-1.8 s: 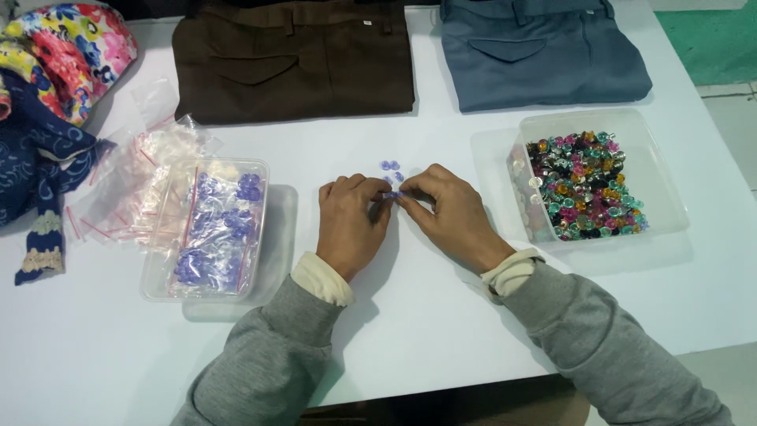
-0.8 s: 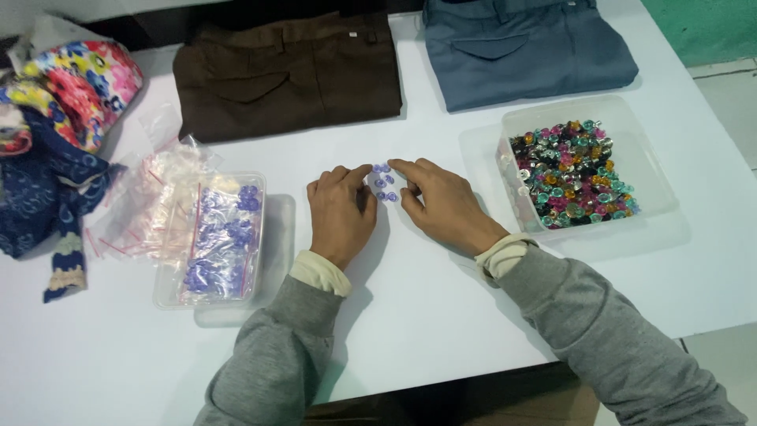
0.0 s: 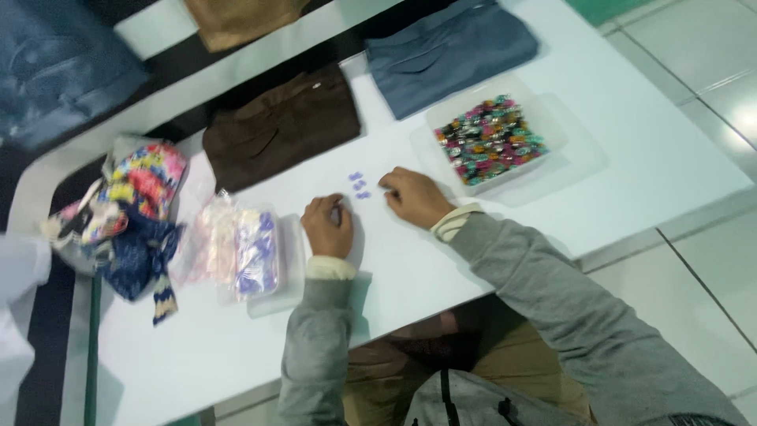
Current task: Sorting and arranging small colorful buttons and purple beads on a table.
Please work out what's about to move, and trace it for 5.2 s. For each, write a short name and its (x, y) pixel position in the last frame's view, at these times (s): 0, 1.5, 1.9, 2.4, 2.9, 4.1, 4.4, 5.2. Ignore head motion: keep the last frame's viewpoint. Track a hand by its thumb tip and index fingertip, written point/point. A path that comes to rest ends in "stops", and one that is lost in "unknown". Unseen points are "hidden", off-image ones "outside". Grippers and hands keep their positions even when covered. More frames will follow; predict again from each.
left hand: (342, 206)/(342, 199) (475, 162)/(458, 101) (459, 134)/(450, 109) (458, 129)/(450, 134) (454, 144)/(451, 132) (467, 133)/(471, 117) (476, 113)/(482, 94) (465, 106)/(466, 98)
right hand: (387, 195)/(381, 186) (506, 154)/(508, 144) (503, 114)/(493, 109) (504, 87)/(498, 83) (497, 130)/(481, 121) (509, 89)/(498, 81) (500, 96)/(484, 68) (482, 143)/(485, 148)

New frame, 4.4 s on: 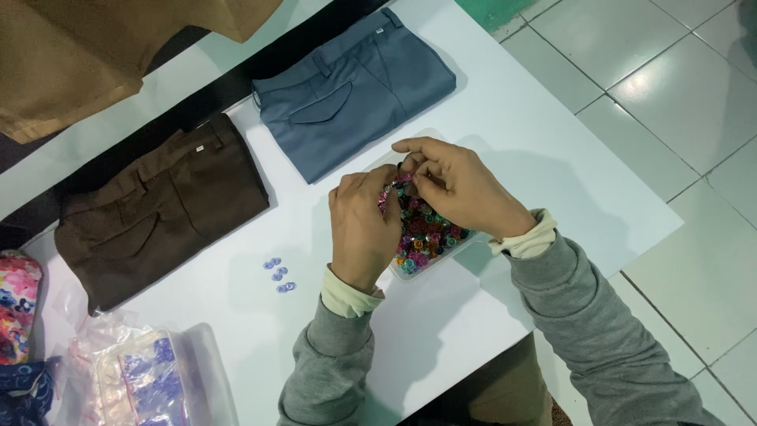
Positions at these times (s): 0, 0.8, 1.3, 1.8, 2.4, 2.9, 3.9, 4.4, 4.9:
left hand: (394, 195)/(397, 172) (381, 190)/(380, 177) (395, 177)/(402, 172) (384, 203)/(381, 194) (393, 201)/(392, 194) (397, 217)/(393, 207) (384, 205)/(381, 197) stops
right hand: (419, 183)/(394, 150) (407, 223)/(412, 227) (411, 182)/(394, 165) (438, 173)/(424, 153) (428, 197)/(395, 160) (429, 179)/(397, 161) (422, 182)/(413, 165) (429, 193)/(415, 195) (428, 198)/(416, 196)

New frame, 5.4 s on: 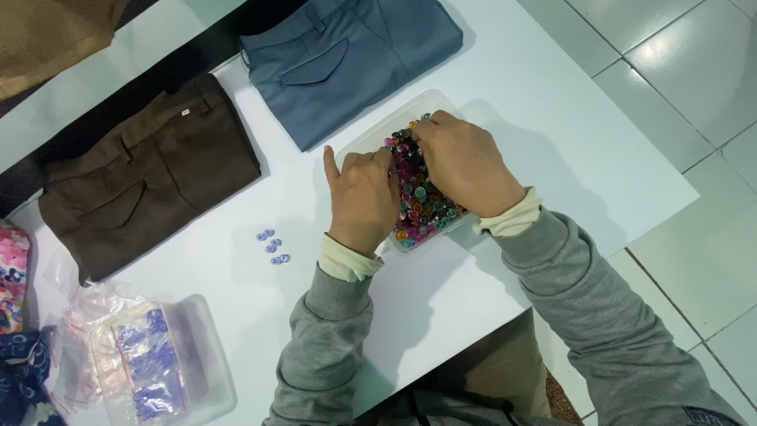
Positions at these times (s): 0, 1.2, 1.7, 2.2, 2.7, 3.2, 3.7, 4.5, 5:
purple button: hidden hidden hidden hidden (347, 219) (282, 266) stops
purple button: hidden hidden hidden hidden (409, 134) (312, 263) (295, 261) (290, 268) (290, 268)
left hand: (391, 181)/(388, 172) (391, 175)/(390, 165) (401, 178)/(396, 167) (400, 164)/(395, 163) (352, 221)/(350, 219) (288, 268)/(280, 265) (285, 273)/(282, 270) (269, 280)/(263, 267) (261, 266)/(260, 272)
right hand: (427, 142)/(424, 149) (428, 151)/(426, 147) (429, 154)/(419, 149) (413, 138)/(427, 156) (399, 143)/(395, 139) (295, 282)/(286, 280) (289, 275)/(285, 268) (286, 264)/(278, 258) (277, 265)/(303, 268)

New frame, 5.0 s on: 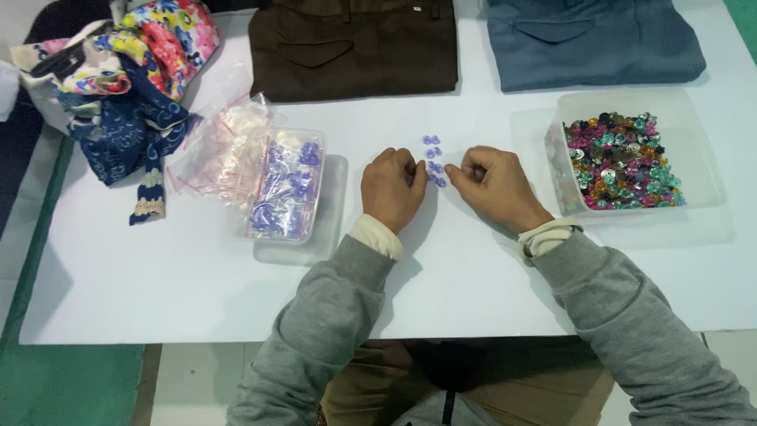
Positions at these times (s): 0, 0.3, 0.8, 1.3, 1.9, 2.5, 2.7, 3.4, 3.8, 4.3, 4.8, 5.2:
small clear zip bag: hidden hidden hidden hidden hidden hidden (232, 144) (380, 116) (422, 107) (426, 85) (397, 95) (396, 92)
left hand: (421, 167)/(414, 172) (429, 173)/(419, 179) (437, 205)/(439, 192) (185, 191)/(163, 161) (197, 189)/(195, 187) (201, 185)/(194, 180) (204, 186)/(196, 184) (371, 107)/(384, 114) (404, 99)/(411, 93) (405, 111)/(410, 109) (408, 108)/(406, 114) (410, 109)/(412, 113)
right hand: (449, 168)/(468, 185) (466, 185)/(486, 202) (439, 210)/(451, 206) (209, 191)/(213, 173) (208, 165)/(211, 169) (219, 150)/(219, 154) (260, 157)/(257, 159) (396, 103)/(391, 95) (432, 93)/(430, 81) (436, 86)/(458, 59) (410, 121)/(409, 110) (418, 118)/(409, 103)

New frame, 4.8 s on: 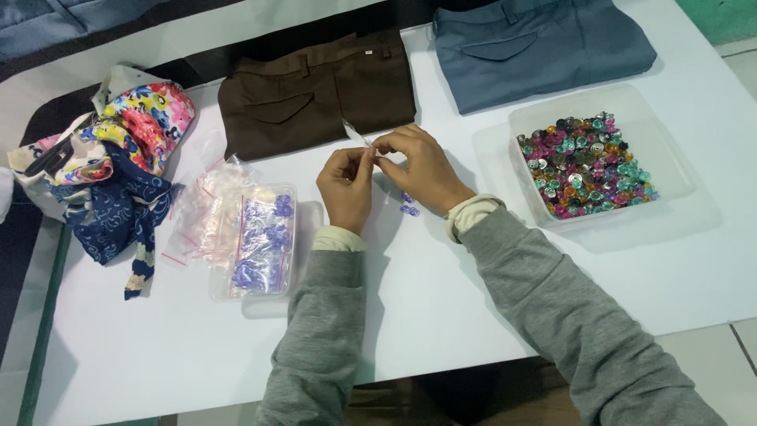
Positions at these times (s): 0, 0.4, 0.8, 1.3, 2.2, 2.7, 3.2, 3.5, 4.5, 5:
small clear zip bag: (358, 138) (355, 137) (353, 139) (358, 148) (358, 147) (369, 151) (374, 151) (373, 156) (370, 154) (366, 154)
left hand: (372, 149)/(371, 154) (372, 151)/(375, 153) (369, 152)/(372, 155) (377, 164)/(372, 171) (366, 165)/(352, 136) (384, 166)/(362, 123) (391, 166)/(369, 124) (393, 164)/(373, 133) (387, 163)/(361, 132) (383, 161)/(357, 132)
right hand: (376, 161)/(372, 152) (382, 157)/(370, 145) (380, 159)/(369, 145) (388, 146)/(388, 143) (394, 173)/(365, 153) (405, 169)/(373, 158) (401, 180)/(374, 160) (404, 177)/(374, 160) (413, 149)/(383, 141) (412, 174)/(389, 177)

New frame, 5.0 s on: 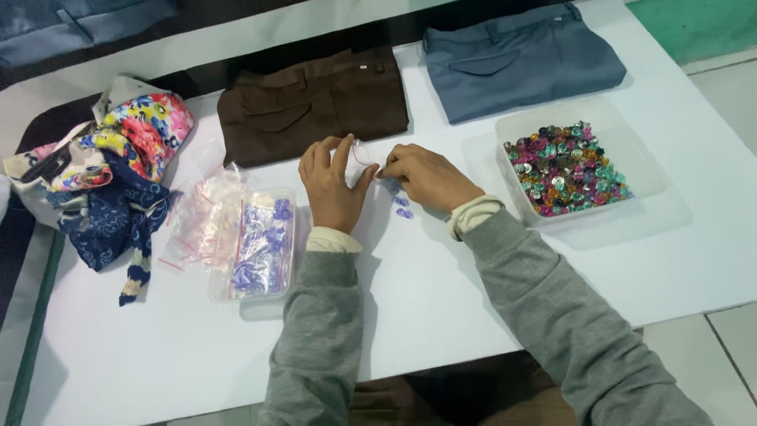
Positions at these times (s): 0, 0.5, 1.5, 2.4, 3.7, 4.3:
small clear zip bag: (360, 160) (361, 161) (361, 160) (382, 168) (367, 166) (369, 170)
purple button: (381, 174) (391, 157) (358, 167) (377, 177) (365, 174) (364, 178)
purple button: hidden hidden (392, 176) (386, 147) hidden hidden
left hand: (375, 167)/(351, 139) (382, 166)/(354, 141) (381, 162)/(352, 138) (401, 176)/(377, 146) (389, 167)/(363, 147) (389, 169)/(363, 149)
right hand: (403, 178)/(382, 181) (398, 164)/(392, 159) (400, 182)/(394, 176) (388, 145)/(386, 144) (404, 192)/(397, 192) (410, 187)/(402, 182)

